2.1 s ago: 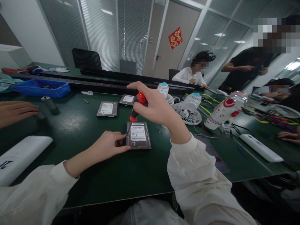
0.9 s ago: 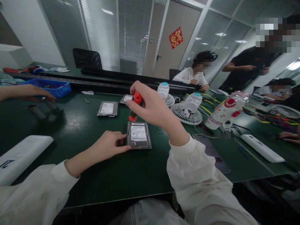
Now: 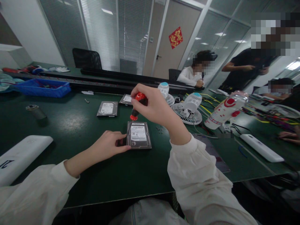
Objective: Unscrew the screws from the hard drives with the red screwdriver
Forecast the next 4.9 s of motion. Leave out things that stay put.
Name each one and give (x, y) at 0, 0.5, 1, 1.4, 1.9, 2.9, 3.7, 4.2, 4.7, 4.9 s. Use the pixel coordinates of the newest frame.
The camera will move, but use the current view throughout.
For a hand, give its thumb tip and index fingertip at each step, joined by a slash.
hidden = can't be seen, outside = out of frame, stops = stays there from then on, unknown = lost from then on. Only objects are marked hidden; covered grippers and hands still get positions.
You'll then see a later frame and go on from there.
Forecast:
right hand: (133, 101)/(132, 101) (131, 100)/(126, 98) (132, 100)/(128, 88) (130, 99)/(132, 92) (135, 104)/(132, 86) (129, 100)/(125, 81) (130, 103)/(123, 94) (131, 101)/(124, 98) (130, 100)/(128, 91) (130, 101)/(131, 91)

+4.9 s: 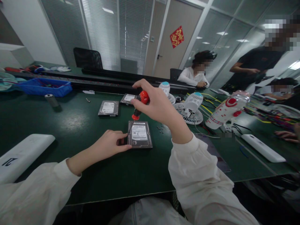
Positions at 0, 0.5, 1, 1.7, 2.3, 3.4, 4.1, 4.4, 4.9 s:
right hand: (132, 101)/(132, 90) (131, 100)/(130, 94) (132, 97)/(131, 94) (136, 101)/(128, 91) (137, 100)/(127, 83) (133, 96)/(135, 90) (134, 103)/(135, 96) stops

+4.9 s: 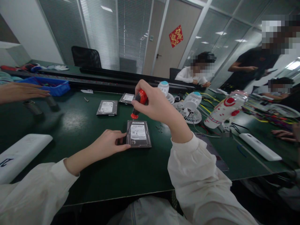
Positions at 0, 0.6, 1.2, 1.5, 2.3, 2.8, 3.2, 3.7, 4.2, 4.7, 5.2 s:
right hand: (132, 102)/(135, 97) (137, 99)/(130, 86) (136, 99)/(128, 92) (135, 99)/(128, 89) (130, 101)/(133, 95) (137, 101)/(134, 94) (136, 100)/(133, 99) (137, 101)/(129, 91) (136, 101)/(131, 92) (135, 102)/(136, 96) (139, 97)/(140, 94)

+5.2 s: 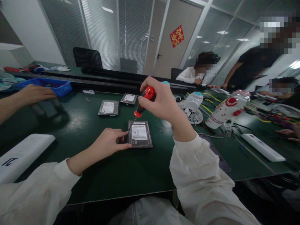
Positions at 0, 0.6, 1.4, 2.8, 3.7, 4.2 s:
red and black screwdriver: (141, 108) (159, 128) (159, 157) stops
left hand: (132, 144)/(130, 137) (131, 144)/(129, 140) (131, 144)/(129, 140) (131, 144)/(127, 143) (132, 145)/(129, 139) (131, 143)/(127, 128)
right hand: (141, 97)/(141, 94) (160, 133)/(160, 127) (137, 134)/(138, 132) (127, 134)/(126, 131) (158, 121)/(157, 122) (160, 128)/(161, 125)

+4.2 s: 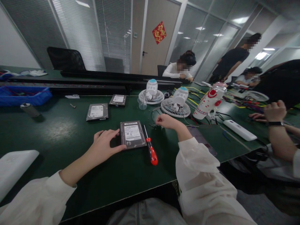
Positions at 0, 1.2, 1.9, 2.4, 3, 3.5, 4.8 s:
red and black screwdriver: (150, 147) (149, 156) (156, 157) (160, 126) (139, 95) (130, 103) (130, 105)
hard drive with white label: (133, 134) (133, 135) (135, 141) (136, 144) stops
left hand: (125, 144)/(120, 130) (125, 136)/(119, 120) (128, 144)/(123, 126) (129, 148)/(124, 129) (130, 141)/(124, 131) stops
right hand: (153, 125)/(153, 122) (138, 156)/(145, 147) (146, 160)/(150, 152) (161, 127)/(169, 123) (138, 85)/(134, 75) (124, 96)/(125, 86) (122, 93)/(121, 87)

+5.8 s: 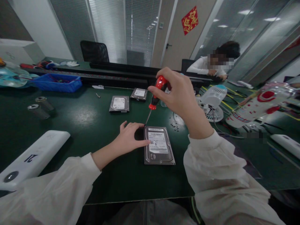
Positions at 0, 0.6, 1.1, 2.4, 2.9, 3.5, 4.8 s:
right hand: (148, 88)/(153, 81) (154, 85)/(149, 77) (153, 90)/(149, 75) (153, 85)/(151, 76) (155, 87)/(153, 84) (156, 86)/(146, 71) (155, 85)/(150, 82)

